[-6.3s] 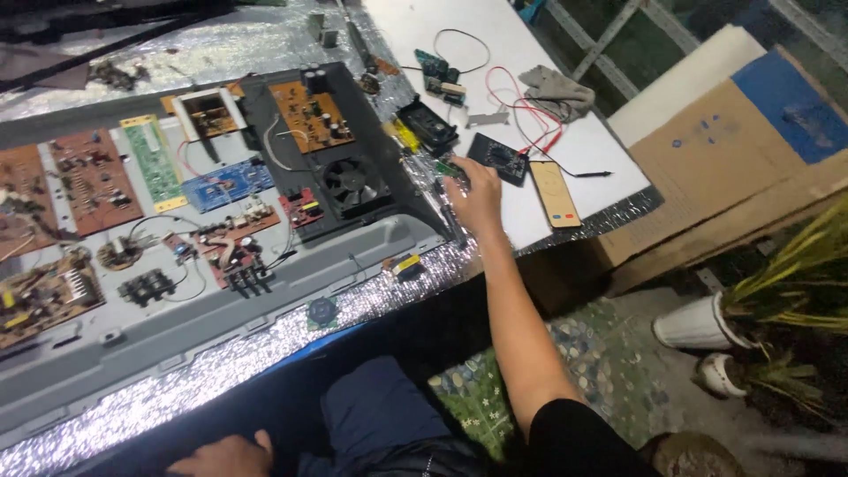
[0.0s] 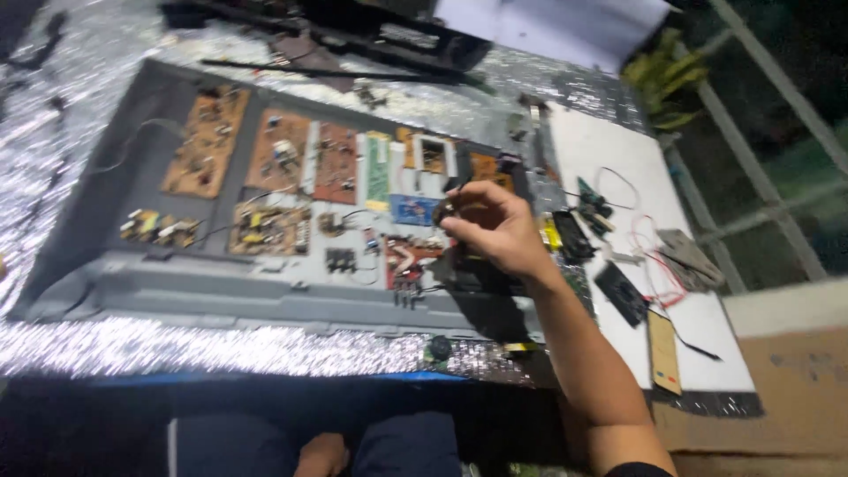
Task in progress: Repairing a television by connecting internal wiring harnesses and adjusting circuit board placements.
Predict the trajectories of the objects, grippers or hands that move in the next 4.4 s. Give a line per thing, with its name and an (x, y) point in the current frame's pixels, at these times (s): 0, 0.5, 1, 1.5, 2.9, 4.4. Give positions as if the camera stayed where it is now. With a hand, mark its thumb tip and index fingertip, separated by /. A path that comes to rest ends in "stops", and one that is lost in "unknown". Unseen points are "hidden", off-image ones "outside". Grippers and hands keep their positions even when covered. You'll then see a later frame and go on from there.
small round circuit board with wires: (444, 212) (388, 177) (412, 147) (423, 145) hidden (378, 183)
right hand: (448, 228)/(451, 199) (397, 180)/(399, 167) (423, 149)/(426, 139) (436, 143)/(438, 131) (435, 209)/(427, 204) (392, 197)/(383, 181)

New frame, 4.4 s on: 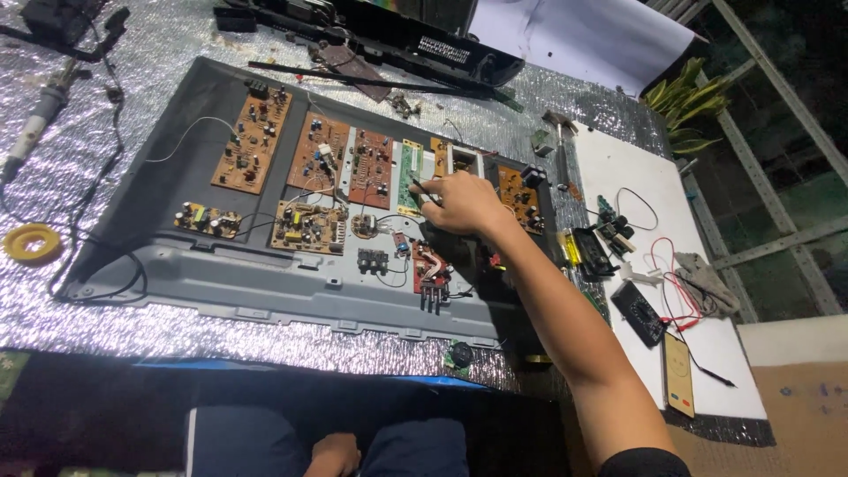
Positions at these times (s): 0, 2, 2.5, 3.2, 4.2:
small round circuit board with wires: (419, 191) (311, 204) (356, 441) hidden hidden
left hand: (348, 462)/(345, 469) outside (337, 408)/(362, 420) (346, 419)/(358, 454) (360, 426)/outside
right hand: (432, 205)/(422, 188) (316, 197)/(321, 195) (358, 446)/(355, 436) (348, 460)/(349, 448) outside/(387, 473)

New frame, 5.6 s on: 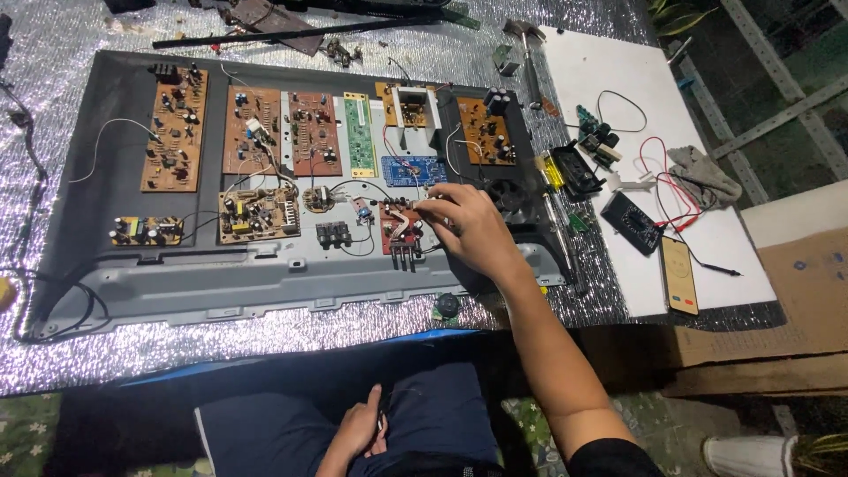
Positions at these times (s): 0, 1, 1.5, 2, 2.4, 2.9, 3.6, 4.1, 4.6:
small round circuit board with wires: (380, 423) (376, 420) (389, 428) (384, 431) (380, 434) (373, 424) (362, 427) stops
left hand: (377, 387)/(378, 441) (366, 388)/(380, 432) (372, 392)/(398, 429) (363, 393)/(382, 414) (375, 419)/(359, 388) (382, 414)/(366, 381) (344, 389)/(368, 435) (356, 392)/(370, 440) (353, 392)/(367, 443)
right hand: (431, 226)/(420, 206) (440, 354)/(428, 340) (389, 447)/(395, 427) (386, 445)/(388, 421) (396, 428)/(388, 420) (411, 434)/(390, 421) (399, 428)/(386, 401) (409, 189)/(399, 178) (429, 141)/(414, 106)

